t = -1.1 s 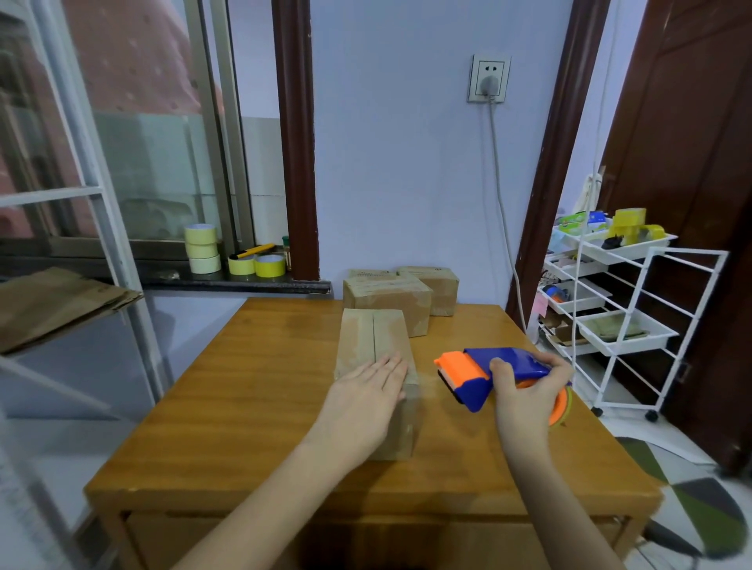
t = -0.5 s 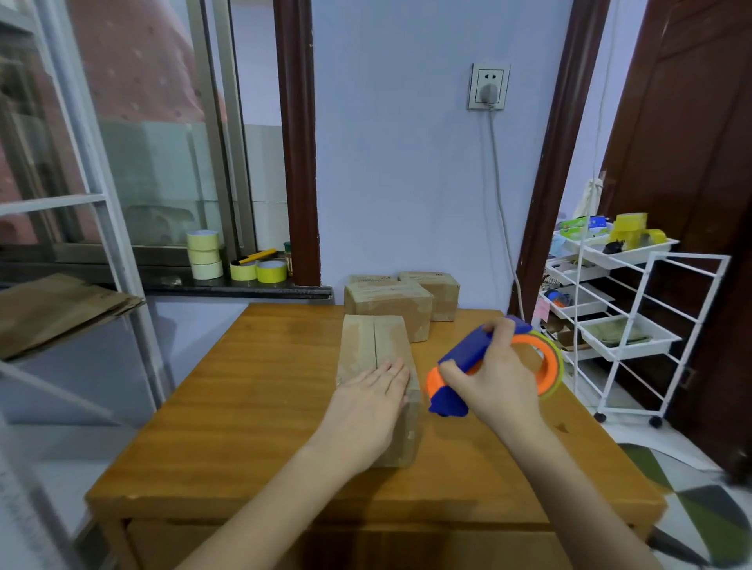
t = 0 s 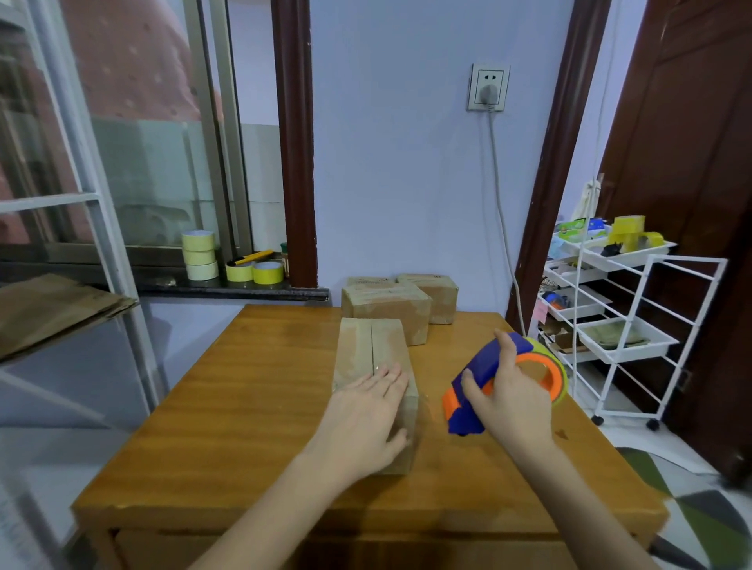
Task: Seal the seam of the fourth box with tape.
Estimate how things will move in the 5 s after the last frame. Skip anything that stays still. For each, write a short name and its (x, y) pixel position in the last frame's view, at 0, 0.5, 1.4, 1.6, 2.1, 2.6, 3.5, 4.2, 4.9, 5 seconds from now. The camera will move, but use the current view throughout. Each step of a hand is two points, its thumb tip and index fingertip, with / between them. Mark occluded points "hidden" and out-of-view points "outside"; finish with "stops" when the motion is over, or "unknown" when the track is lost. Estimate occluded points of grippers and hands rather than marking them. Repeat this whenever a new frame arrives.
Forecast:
blue and orange tape dispenser: (503, 378) (460, 356) (481, 424) (489, 418) stops
brown cardboard box: (375, 388) (375, 388) (375, 388) (375, 388) (375, 388) (376, 397) (377, 404) stops
left hand: (418, 412)/(417, 352) (419, 407)/(419, 349) (411, 406)/(416, 355) (411, 407)/(416, 360) (324, 365)/(321, 341) (335, 386)/(326, 362) (340, 417)/(358, 388) (349, 417)/(360, 397) (376, 398)/(358, 404) (374, 405)/(357, 402)
right hand: (465, 368)/(497, 328) (442, 393)/(443, 330) (496, 476)/(476, 429) (502, 481)/(486, 432) (430, 389)/(432, 352) (412, 416)/(409, 395) (416, 424)/(402, 397) (406, 414)/(402, 398) (388, 390)/(413, 403) (385, 403)/(411, 400)

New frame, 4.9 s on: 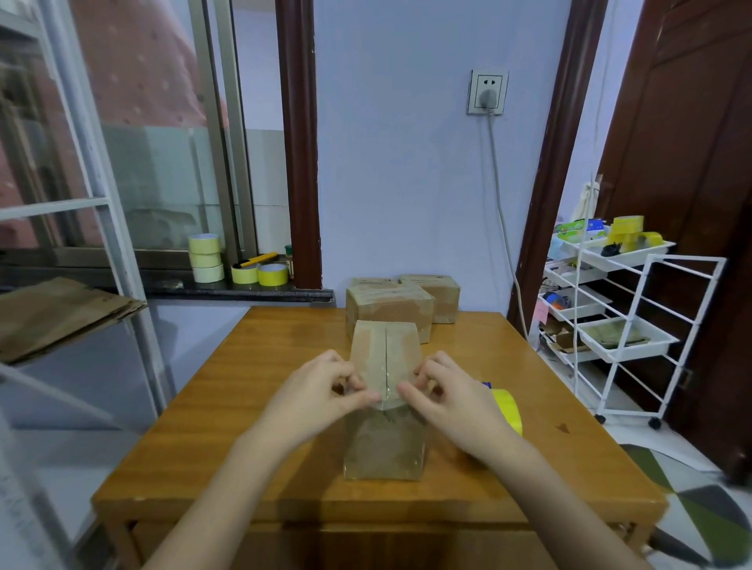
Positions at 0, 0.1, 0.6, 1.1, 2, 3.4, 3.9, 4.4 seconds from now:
brown cardboard box: (385, 400) (385, 400) (385, 402) (382, 402) (357, 391) (508, 317) (499, 322) (474, 316)
left hand: (384, 391)/(367, 398) (382, 398)/(366, 395) (374, 409)/(364, 377) (352, 401)/(368, 386) (423, 423)/(407, 408) (480, 312)/(458, 286) (469, 323)/(447, 298) (375, 300)/(359, 286)
right hand: (396, 384)/(420, 396) (393, 396)/(418, 393) (388, 415)/(410, 392) (414, 408)/(404, 391) (428, 388)/(432, 367) (563, 288)/(567, 290) (543, 305)/(547, 304) (516, 295)/(519, 298)

